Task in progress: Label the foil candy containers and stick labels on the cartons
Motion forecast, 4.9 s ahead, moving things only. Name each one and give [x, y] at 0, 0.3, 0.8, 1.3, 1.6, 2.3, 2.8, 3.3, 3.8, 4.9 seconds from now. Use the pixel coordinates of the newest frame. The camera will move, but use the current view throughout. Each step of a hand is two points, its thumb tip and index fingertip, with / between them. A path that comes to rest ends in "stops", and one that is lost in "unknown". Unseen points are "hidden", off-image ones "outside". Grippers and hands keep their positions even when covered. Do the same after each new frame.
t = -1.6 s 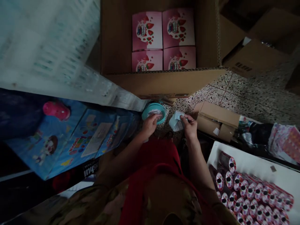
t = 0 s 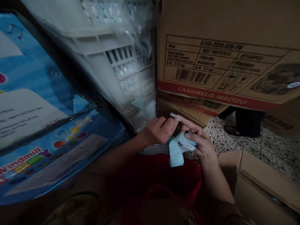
light blue label backing strip: [179, 149] [181, 147] [187, 114] [187, 107] [186, 107] [174, 127] [168, 132] [170, 130] [166, 140] [174, 109]
small white number label: [175, 116] [183, 118] [183, 60] [187, 45] [186, 43] [189, 38] hidden hidden hidden hidden
small white number label: hidden hidden hidden hidden hidden hidden [167, 125] [167, 126] [162, 120] [173, 87]
left hand: [173, 127]/[179, 123] [176, 117]/[174, 115] [169, 60]/[168, 68] [179, 41]/[175, 53] [180, 35]/[164, 36] [172, 124]/[168, 127] [165, 126]/[164, 126] [166, 130]/[167, 128] [160, 123]/[162, 120] [170, 86]/[169, 88]
right hand: [183, 135]/[177, 118] [188, 137]/[182, 119] [194, 105]/[203, 65] [188, 89]/[193, 45] [185, 86]/[191, 44] [176, 128]/[180, 125] [169, 129]/[169, 129] [168, 131]/[166, 131] [166, 136]/[166, 122] [174, 104]/[173, 91]

